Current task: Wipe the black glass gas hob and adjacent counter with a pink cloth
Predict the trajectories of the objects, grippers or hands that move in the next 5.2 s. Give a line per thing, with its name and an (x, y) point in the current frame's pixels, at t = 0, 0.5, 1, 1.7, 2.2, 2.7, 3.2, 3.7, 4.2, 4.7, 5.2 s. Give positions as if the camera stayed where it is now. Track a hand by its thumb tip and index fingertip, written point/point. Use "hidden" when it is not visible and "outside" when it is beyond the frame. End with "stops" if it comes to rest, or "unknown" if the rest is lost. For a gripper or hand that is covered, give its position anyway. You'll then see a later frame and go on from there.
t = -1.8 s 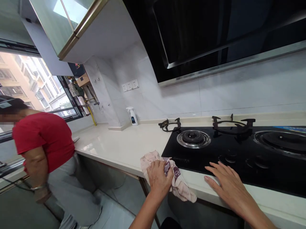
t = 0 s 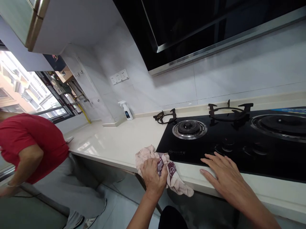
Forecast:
pink cloth with purple print: (163, 169) (163, 170) (196, 179) (163, 170) (137, 159) (155, 160) (197, 169) (187, 164) (152, 154) (142, 156) (147, 158)
left hand: (162, 164)/(162, 161) (164, 164)/(163, 164) (208, 183)/(202, 174) (165, 170)/(163, 165) (140, 152)/(137, 150) (157, 152)/(157, 150) (208, 166)/(202, 161) (191, 158)/(186, 151) (151, 150)/(150, 146) (144, 152)/(142, 150) (148, 154)/(145, 153)
right hand: (202, 172)/(201, 161) (204, 167)/(203, 157) (212, 164)/(206, 154) (208, 168)/(205, 158) (207, 170)/(205, 159) (205, 169)/(203, 158) (211, 167)/(207, 158) (207, 169)/(205, 159) (205, 170)/(203, 160) stops

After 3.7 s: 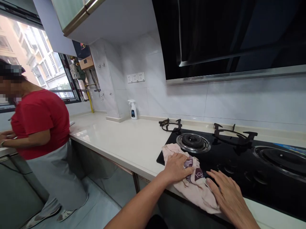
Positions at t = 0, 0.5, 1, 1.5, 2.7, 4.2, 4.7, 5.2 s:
pink cloth with purple print: (189, 175) (154, 157) (145, 156) (149, 160) (160, 164) (167, 167) stops
left hand: (194, 170)/(189, 162) (155, 153)/(154, 148) (147, 153)/(145, 150) (151, 155)/(148, 154) (163, 162)/(161, 156) (171, 164)/(169, 158) stops

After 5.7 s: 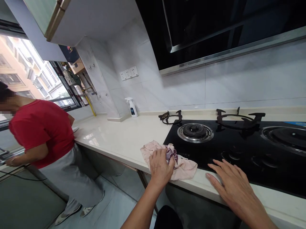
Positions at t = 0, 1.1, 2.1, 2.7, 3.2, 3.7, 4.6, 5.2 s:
pink cloth with purple print: (168, 160) (168, 161) (169, 161) (169, 160) (170, 160) (169, 160) (170, 135) (161, 156)
left hand: (171, 157)/(168, 151) (170, 157)/(169, 151) (171, 157)/(168, 150) (171, 156)/(169, 150) (171, 156)/(169, 150) (174, 158)/(170, 150) (179, 131)/(171, 128) (165, 156)/(161, 144)

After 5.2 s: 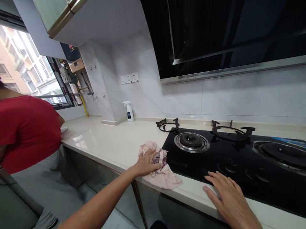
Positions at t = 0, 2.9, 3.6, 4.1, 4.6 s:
pink cloth with purple print: (158, 165) (141, 160) (148, 142) (143, 162) (160, 161)
left hand: (162, 165)/(158, 152) (150, 157)/(144, 150) (156, 139)/(151, 136) (149, 162)/(150, 154) (164, 157)/(163, 153)

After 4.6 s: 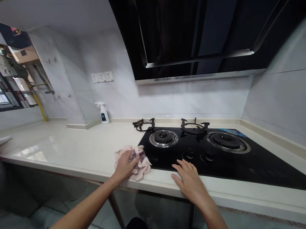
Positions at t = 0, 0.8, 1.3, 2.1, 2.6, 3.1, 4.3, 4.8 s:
pink cloth with purple print: (133, 162) (171, 154) (170, 144) (167, 152) (162, 152) (218, 179) (193, 146) (188, 140)
left hand: (137, 157)/(136, 154) (171, 155)/(172, 144) (143, 150)/(143, 145) (142, 146)/(144, 145) (141, 145)/(143, 144) (142, 146)/(143, 144) stops
right hand: (173, 175)/(173, 166) (182, 166)/(183, 157) (165, 142)/(172, 142) (160, 153)/(164, 146) (159, 153)/(164, 148) (223, 183)/(224, 180) (199, 155)/(197, 150) (183, 141)/(185, 139)

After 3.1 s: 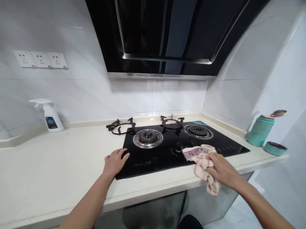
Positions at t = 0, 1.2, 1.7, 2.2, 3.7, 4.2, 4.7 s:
pink cloth with purple print: (204, 164) (178, 142) (171, 137) hidden (218, 142) hidden hidden
right hand: (208, 166)/(208, 164) (184, 148)/(181, 144) (168, 139)/(168, 136) unknown

